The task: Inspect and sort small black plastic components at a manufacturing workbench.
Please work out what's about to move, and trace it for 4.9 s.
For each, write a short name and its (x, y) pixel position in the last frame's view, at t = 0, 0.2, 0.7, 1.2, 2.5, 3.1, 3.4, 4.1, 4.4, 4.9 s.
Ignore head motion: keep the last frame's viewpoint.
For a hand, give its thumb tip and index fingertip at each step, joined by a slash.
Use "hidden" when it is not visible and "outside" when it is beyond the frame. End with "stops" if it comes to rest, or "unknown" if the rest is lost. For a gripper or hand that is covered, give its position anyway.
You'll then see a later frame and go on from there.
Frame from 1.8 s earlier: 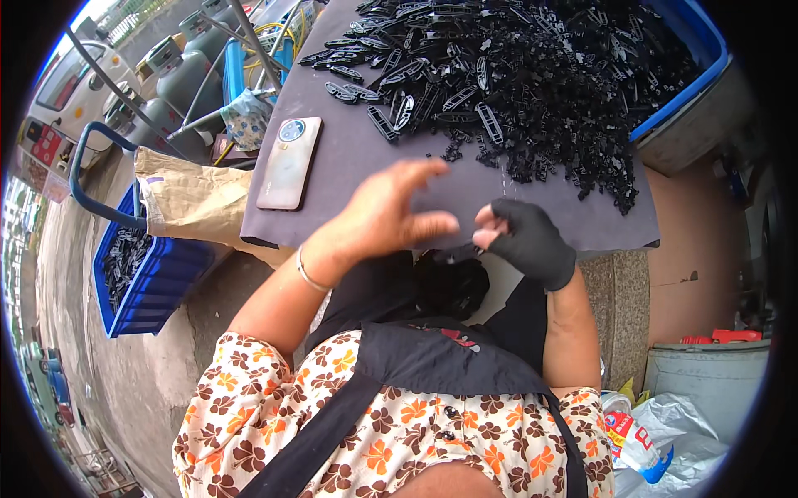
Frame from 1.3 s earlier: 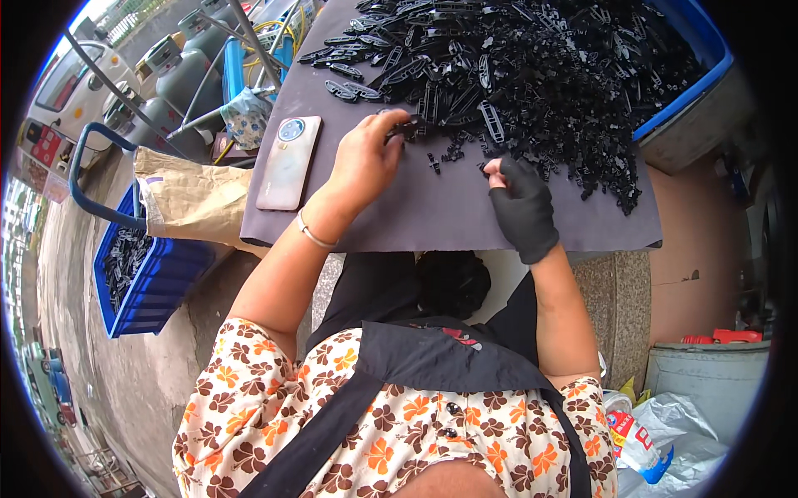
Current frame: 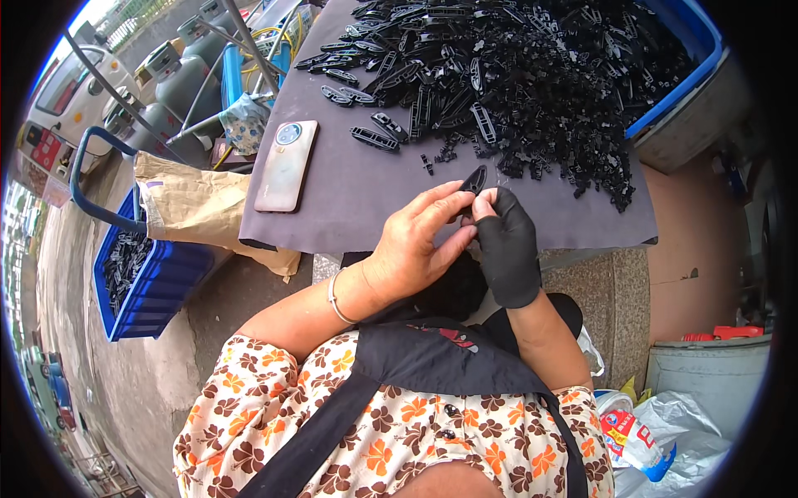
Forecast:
black oblong plastic shell: (470, 188) (455, 203) (462, 234) hidden hidden hidden hidden hidden hidden hidden
black oblong plastic shell: (374, 138) (374, 138) (374, 138) (389, 143) (444, 202) hidden hidden hidden hidden hidden
black oblong plastic shell: (390, 127) (390, 127) (390, 127) (390, 127) (390, 127) (389, 129) (399, 148) (443, 195) (440, 200) (449, 215)
left hand: (464, 227)/(468, 193) (455, 220)/(455, 202) (441, 238)/(441, 196) (376, 160)/(380, 144) (438, 214)/(447, 196) (377, 135)/(386, 106) (385, 158)/(393, 136) (450, 207)/(451, 180) (448, 213)/(449, 190) (448, 218)/(455, 207)
right hand: (478, 200)/(473, 208) (469, 210)/(473, 213) (469, 241)/(468, 228) (435, 178)/(437, 168) (461, 203)/(461, 201) (465, 176)/(467, 164) (459, 166)/(457, 151) (471, 191)/(459, 193) (472, 202)/(468, 194) (465, 224)/(469, 211)

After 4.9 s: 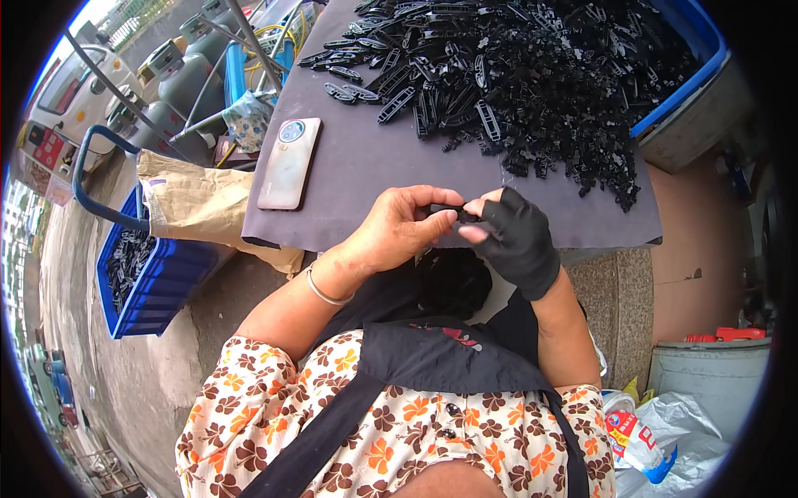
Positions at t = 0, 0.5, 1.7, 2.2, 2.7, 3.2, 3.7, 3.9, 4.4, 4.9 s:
black oblong plastic shell: hidden hidden (456, 178) (462, 204) hidden hidden hidden hidden hidden hidden
black oblong plastic shell: hidden hidden (424, 124) (424, 124) (425, 124) (437, 162) (458, 198) (470, 207) (500, 214) (492, 227)
left hand: (454, 217)/(461, 206) (450, 233)/(458, 218) (430, 171)/(449, 164) (463, 214)/(463, 200) (432, 159)/(441, 121) (429, 176)/(430, 155) (463, 211)/(468, 195) (464, 214)/(467, 198) (441, 171)/(444, 123) (485, 244)/(496, 219)
right hand: (470, 223)/(474, 210) (471, 239)/(463, 218) (486, 187)/(486, 180) (477, 219)/(478, 201) (523, 185)/(525, 174) (493, 195)/(491, 180) (489, 212)/(490, 206) (480, 218)/(483, 204) (514, 223)/(518, 218) (499, 237)/(503, 228)

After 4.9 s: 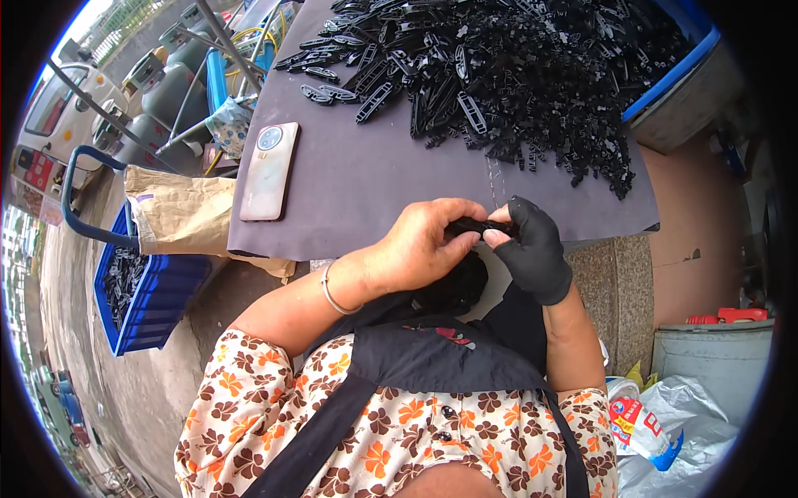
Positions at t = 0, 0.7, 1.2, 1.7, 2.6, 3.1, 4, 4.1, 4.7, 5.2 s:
white plastic bucket: (456, 286) (456, 286) (456, 286) (456, 286) (456, 286) (456, 286) (456, 286) (456, 286) (463, 301) (462, 301)
black oblong plastic shell: (418, 117) (405, 117) (447, 202) (471, 231) hidden hidden hidden hidden hidden hidden
black oblong plastic shell: hidden hidden hidden hidden (455, 170) (451, 190) (386, 176) (387, 177) (385, 180) (378, 176)
left hand: (472, 244)/(483, 217) (398, 133)/(402, 114) (453, 217)/(464, 193) (464, 239)/(474, 211) (445, 179)/(448, 160) (459, 196)/(459, 181) (379, 187)/(383, 167) (380, 189)/(384, 168) (369, 189)/(373, 167) (364, 184)/(371, 162)
right hand: (488, 235)/(491, 225) (530, 169)/(531, 157) (481, 209)/(484, 204) (486, 237)/(490, 216) (491, 186)/(491, 175) (480, 205)/(482, 191) (510, 286)/(509, 283) (508, 290)/(505, 286) (489, 326)/(486, 317) (490, 317)/(487, 310)

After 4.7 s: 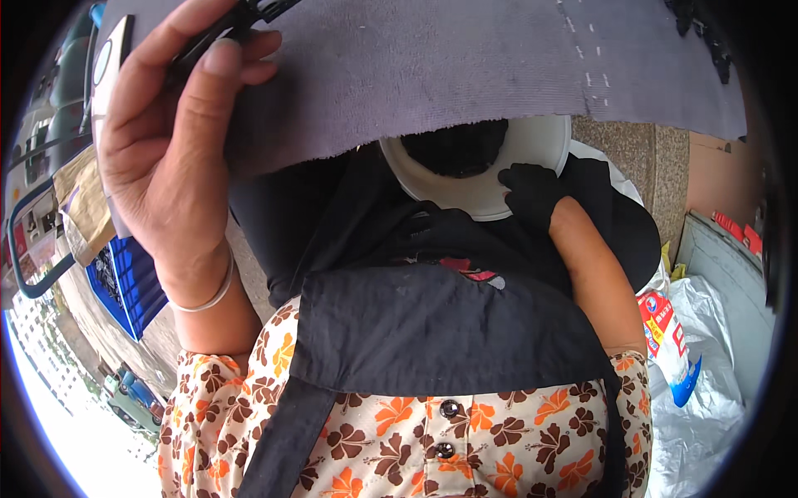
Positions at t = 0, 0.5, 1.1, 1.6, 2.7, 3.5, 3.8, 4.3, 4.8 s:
black oblong plastic shell: (234, 25) (219, 25) (224, 19) (229, 22) outside (473, 127) (471, 177) hidden hidden
left hand: (197, 61)/(204, 16) (186, 58)/(199, 10) (183, 61)/(192, 16) (213, 68)/(208, 10) (338, 64)/outside (420, 188)/(427, 81) (181, 130)/(157, 41) (217, 73)/(197, 40) (234, 119)/(211, 90)

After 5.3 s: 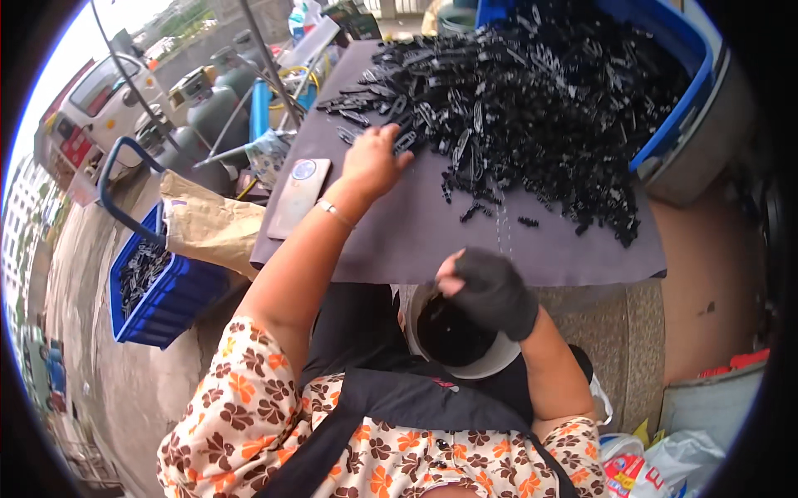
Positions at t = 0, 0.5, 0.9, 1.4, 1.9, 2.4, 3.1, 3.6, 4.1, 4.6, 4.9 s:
black oblong plastic shell: (403, 142) (457, 219) (456, 211) (457, 224) hidden hidden hidden hidden hidden hidden hidden
black oblong plastic shell: hidden hidden hidden hidden hidden (412, 153) (461, 224) (465, 227) (459, 222) (475, 231) (461, 248)
small black plastic clip: (527, 222) (527, 222) (527, 222) (527, 222) (525, 225) (522, 229) (478, 239) (491, 225) hidden hidden hidden
left hand: (402, 155)/(395, 128) (449, 204)/(452, 208) (442, 216)/(452, 205) (456, 242)/(455, 215) (413, 155)/(402, 111) (403, 160)/(399, 149) (444, 221)/(454, 211) (452, 228)/(464, 210) (446, 219)/(458, 210) (467, 252)/(475, 229) (451, 256)/(465, 235)
right hand: (447, 282)/(443, 274) (475, 235)/(481, 231) (478, 226)/(485, 221) (468, 238)/(471, 235) (497, 254)/(499, 239) (525, 234)/(531, 228) (486, 246)/(490, 240) (493, 238)/(499, 235) (485, 240)/(490, 239) (476, 247)/(479, 252) (478, 244)/(487, 224)

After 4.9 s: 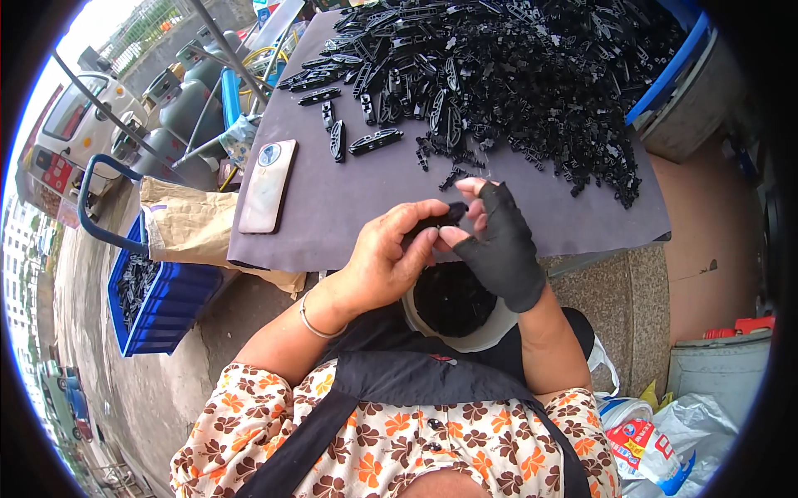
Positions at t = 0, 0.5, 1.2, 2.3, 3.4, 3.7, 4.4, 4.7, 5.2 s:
black oblong plastic shell: (375, 141) (375, 141) (420, 192) (435, 238) hidden hidden hidden hidden hidden
black oblong plastic shell: (338, 141) (338, 141) (338, 141) (338, 141) (426, 198) (433, 189) (438, 224) (436, 225) (428, 225)
left hand: (429, 230)/(442, 206) (385, 162)/(374, 128) (415, 203)/(412, 191) (428, 248)/(429, 227) (402, 183)/(423, 187) (433, 222)/(433, 186) (429, 238)/(440, 217) (437, 245)/(445, 219) (433, 239)/(436, 214)
right hand: (459, 214)/(467, 191) (473, 208)/(477, 197) (468, 196)/(471, 188) (454, 250)/(453, 224) (458, 210)/(458, 201) (460, 203)/(463, 204) (455, 234)/(458, 219) (457, 230)/(461, 222) (464, 228)/(457, 206)

